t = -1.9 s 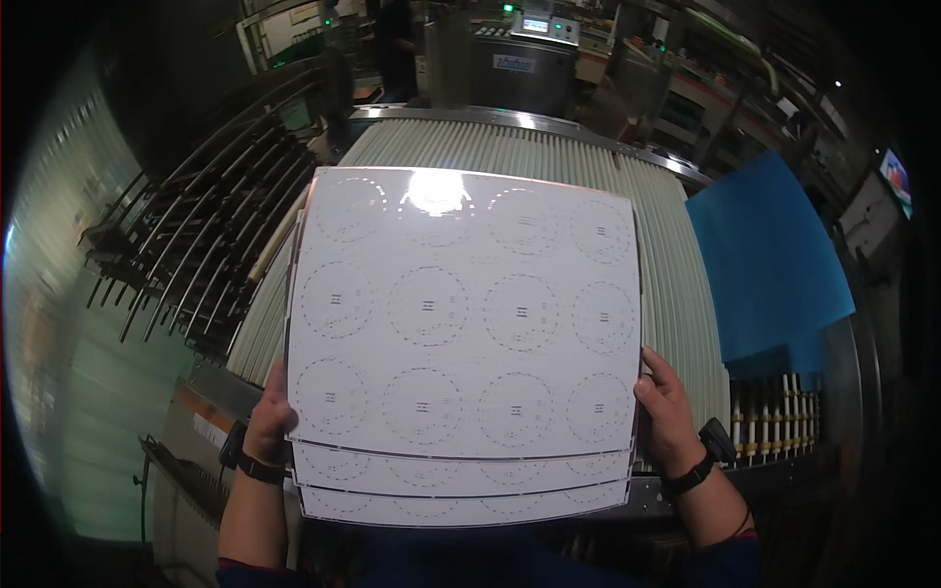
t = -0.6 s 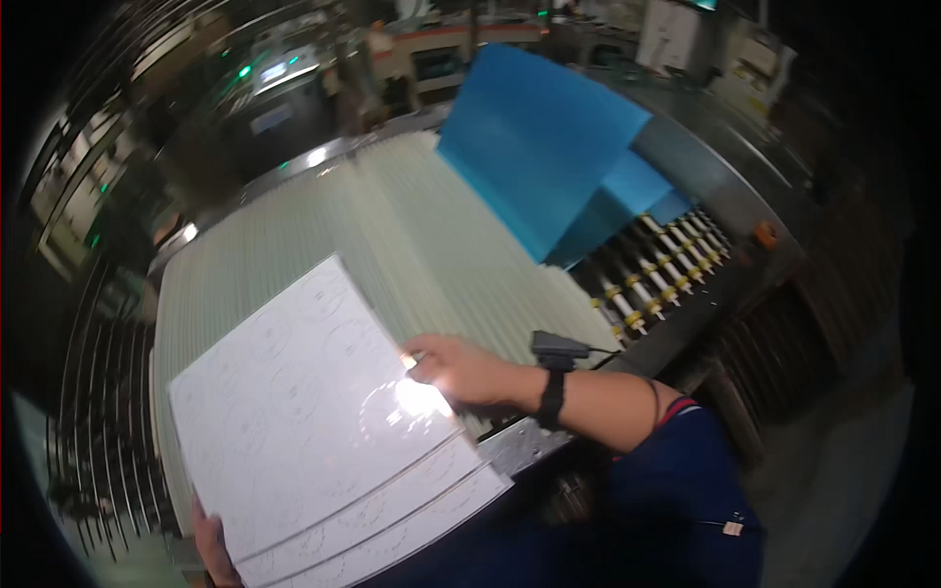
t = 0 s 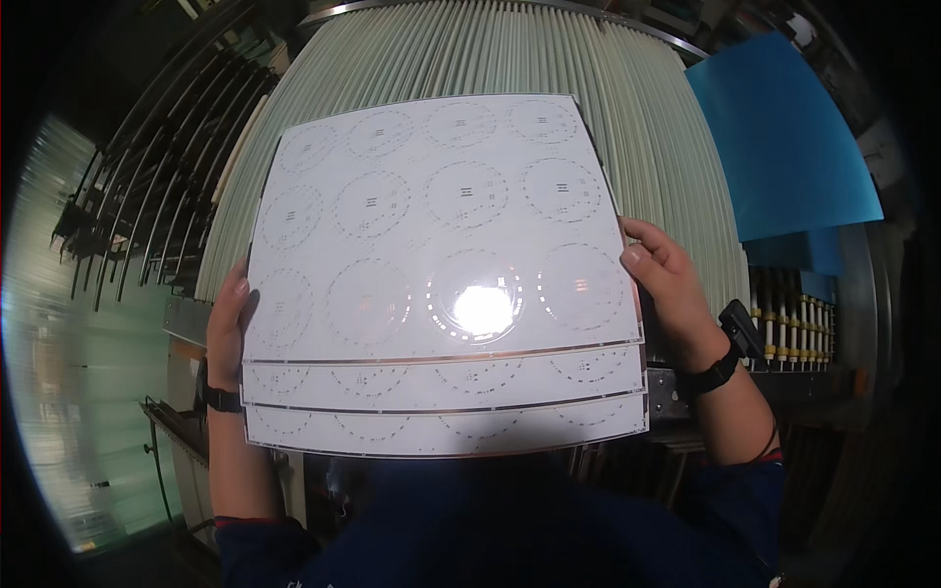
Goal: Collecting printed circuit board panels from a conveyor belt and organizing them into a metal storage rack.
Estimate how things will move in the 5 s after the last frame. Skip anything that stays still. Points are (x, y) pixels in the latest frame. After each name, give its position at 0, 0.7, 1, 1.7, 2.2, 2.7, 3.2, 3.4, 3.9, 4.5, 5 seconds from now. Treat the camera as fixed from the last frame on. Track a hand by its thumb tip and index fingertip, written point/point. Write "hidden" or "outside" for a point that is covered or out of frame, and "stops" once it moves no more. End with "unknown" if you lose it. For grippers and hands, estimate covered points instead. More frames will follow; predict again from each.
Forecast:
stack of white circuit board panels with blue backs: (438, 272) (391, 266) (340, 269) (248, 362) (264, 475) (237, 457) (235, 440) (234, 434) (226, 413) (222, 418) (216, 433)
left hand: (242, 281)/(264, 252) (252, 280)/(261, 246) (221, 315)/(223, 275) (246, 530)/(199, 504) (277, 580)/(248, 564) (270, 541)/(253, 536) (272, 524)/(262, 522) (272, 523)/(263, 521) (266, 525)/(257, 521) (259, 519)/(250, 516) (254, 547)/(245, 540)
right hand: (628, 250)/(610, 228) (623, 243)/(602, 213) (615, 297)/(572, 227) (528, 174)/(481, 128) (384, 203)/(357, 189) (293, 315)/(286, 313) (281, 316)/(283, 314) (281, 316)/(280, 315) (269, 320)/(265, 315) (266, 314)/(261, 310) (240, 317)/(230, 308)

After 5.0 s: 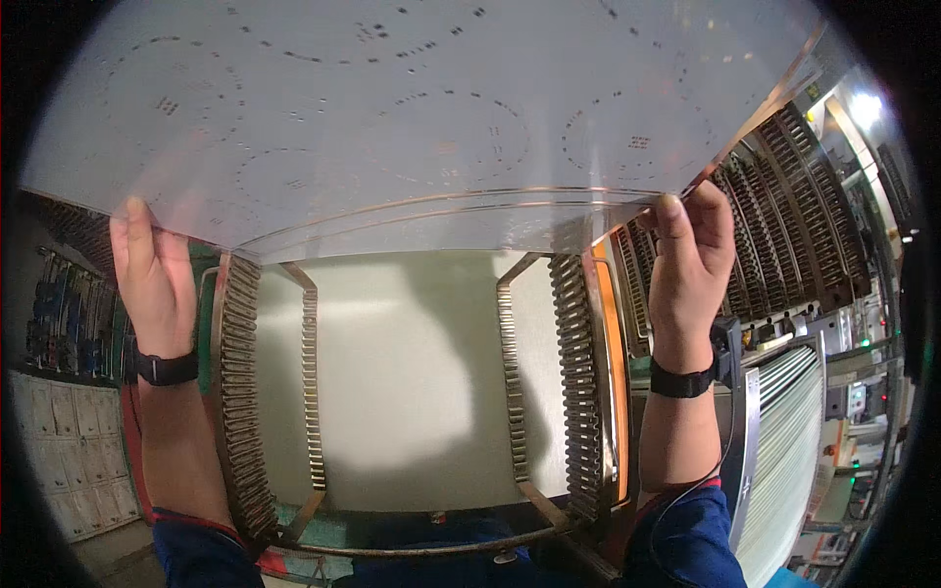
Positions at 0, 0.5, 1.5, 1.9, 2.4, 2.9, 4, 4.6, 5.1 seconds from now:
stack of white circuit board panels with blue backs: (412, 103) (403, 120) (414, 120) (413, 133) (416, 138) (424, 224) (433, 274) (402, 269) (412, 266)
slotted metal storage rack: (412, 375) (412, 375) (412, 375) (412, 375) (412, 375) (412, 375) (437, 313) (401, 335) (407, 334)
left hand: (129, 205)/(144, 179) (138, 199)/(150, 172) (207, 184)/(211, 155) (207, 189)/(211, 192) (214, 192)/(213, 192) (210, 186)/(216, 168) (207, 253)/(156, 206) (222, 251)/(164, 192) (219, 247)/(169, 189)
right hand: (668, 201)/(672, 179) (655, 185)/(658, 163) (629, 228)/(630, 213) (603, 228)/(608, 215) (623, 231)/(621, 226) (609, 241)/(608, 235) (663, 328)/(659, 294) (625, 190)/(610, 170) (627, 191)/(629, 160)

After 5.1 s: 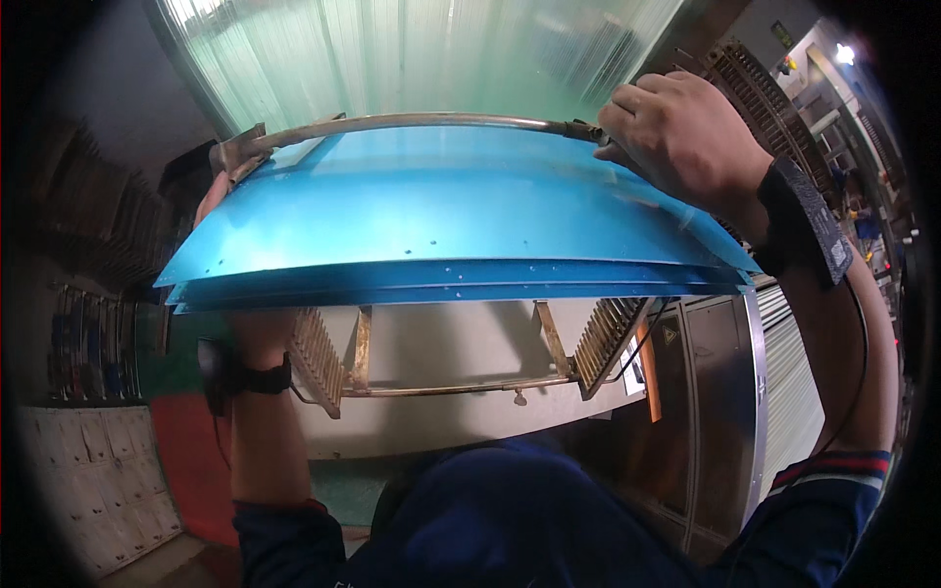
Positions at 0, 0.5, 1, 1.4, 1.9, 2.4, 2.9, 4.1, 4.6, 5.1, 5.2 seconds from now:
stack of white circuit board panels with blue backs: (448, 220) (473, 175) (442, 172) stops
slotted metal storage rack: (448, 279) (475, 266) (456, 301) (466, 295) stops
left hand: (287, 218)/(233, 175) (270, 176)/(252, 133) (295, 227)/(284, 194) (303, 212)/(284, 180) (532, 257)/(567, 228) (556, 231)/(583, 199) (553, 225)/(576, 190) (562, 190)/(575, 148) (567, 173)/(571, 151) stops
right hand: (612, 143)/(610, 120) (762, 131)/(753, 119) (725, 296)/(730, 270) (724, 289)/(728, 273) (725, 285)/(727, 285) stops

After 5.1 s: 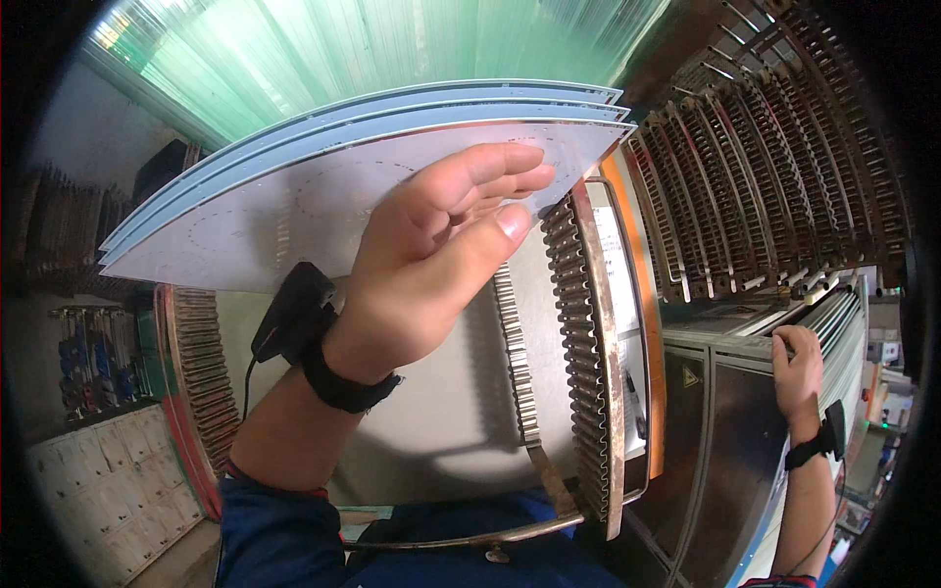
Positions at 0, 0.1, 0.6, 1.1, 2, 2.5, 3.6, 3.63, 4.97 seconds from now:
left hand: (510, 211)/(536, 152) (506, 214)/(534, 153) (502, 377)/(517, 346) (488, 368)/(484, 340) (472, 384)/(474, 365) (435, 360)/(440, 335) (454, 343)/(500, 329) (458, 345)/(498, 329) (472, 369)/(484, 346)
right hand: (779, 341)/(781, 338) (779, 341)/(781, 338) (776, 340)/(779, 334) (796, 341)/(794, 331) (830, 357)/(816, 343) (805, 377)/(792, 354) (800, 375)/(792, 350) (800, 375)/(792, 350) (817, 352)/(807, 332)

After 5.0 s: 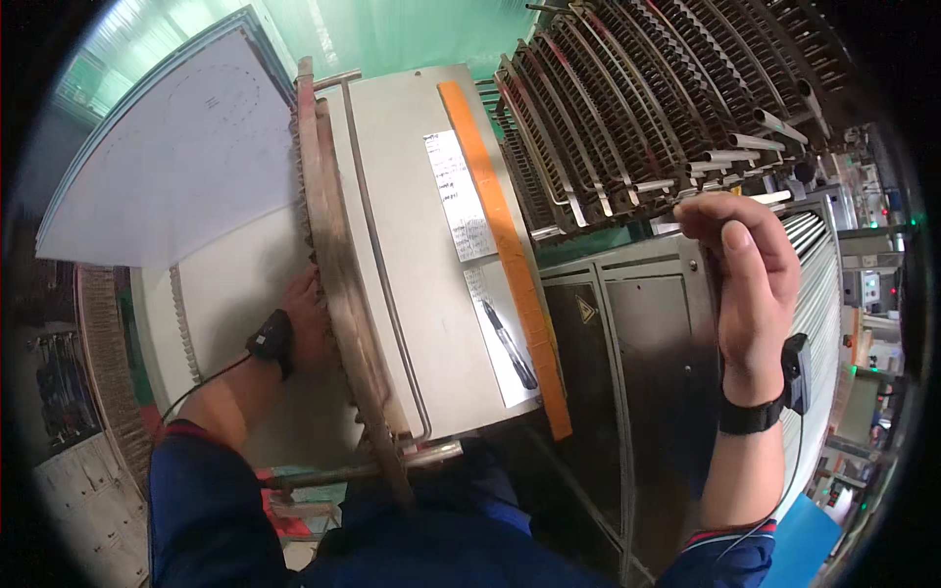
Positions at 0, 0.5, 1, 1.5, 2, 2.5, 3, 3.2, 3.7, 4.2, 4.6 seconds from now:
left hand: (336, 322)/(350, 298) (237, 390)/(232, 356) (344, 496)/(342, 491) (383, 479)/(386, 473) (397, 485)/(401, 480) (418, 479)/(423, 470) (422, 484)/(428, 472) (414, 504)/(424, 490) (408, 486)/(415, 474) (415, 505)/(416, 490) (420, 498)/(418, 484)
right hand: (734, 226)/(708, 199) (669, 229)/(658, 210) (625, 432)/(620, 410) (477, 498)/(485, 493) (503, 537)/(504, 522) (741, 360)/(750, 327) (745, 360)/(751, 324) (747, 360)/(752, 324) (759, 334)/(765, 301) (694, 465)/(709, 446) (528, 458)/(529, 443)

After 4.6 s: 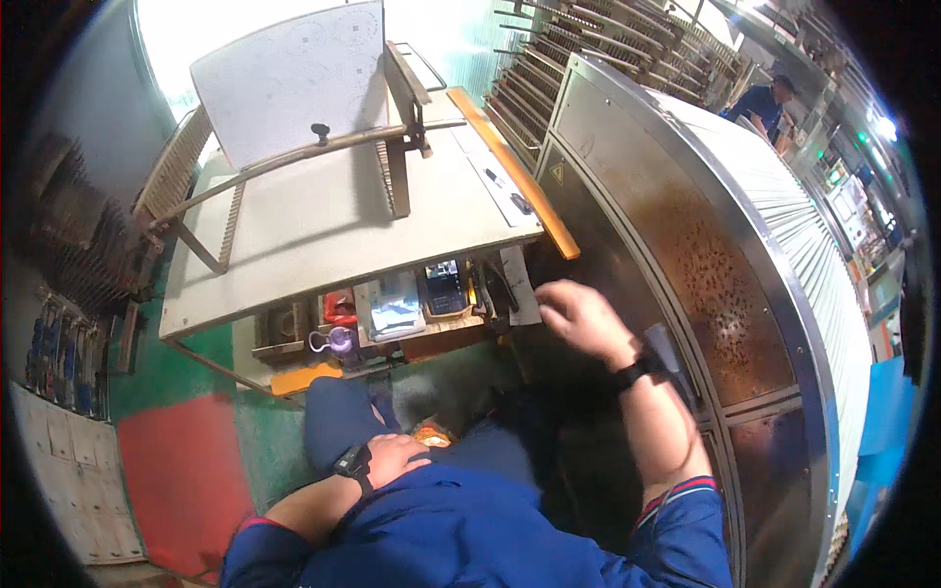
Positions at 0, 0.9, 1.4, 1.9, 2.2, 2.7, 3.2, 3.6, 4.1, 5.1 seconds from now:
handwritten paper slip: (519, 285) (527, 293) (485, 343) (402, 328) (359, 323) (349, 316) (347, 317) (338, 321) (342, 319) (348, 314)
black and clear pen: (509, 191) (509, 191) (509, 191) (509, 191) (509, 191) (484, 181) (491, 176) (499, 194) (493, 188) (490, 189)
left hand: (425, 465)/(425, 451) (439, 473)/(447, 469) (449, 451)/(464, 444) (340, 301)/(419, 291) (299, 304)/(379, 286) (291, 299)/(364, 274) (287, 298)/(355, 273) (279, 304)/(348, 278) unknown
right hand: (547, 311)/(544, 296) (547, 319)/(548, 320) (521, 397)/(517, 393) (456, 384)/(449, 385) (506, 210)/(506, 191) (501, 197)/(495, 189) (510, 196)/(498, 191) (517, 188)/(507, 169) (509, 191)/(503, 178) (506, 191)/(501, 179)

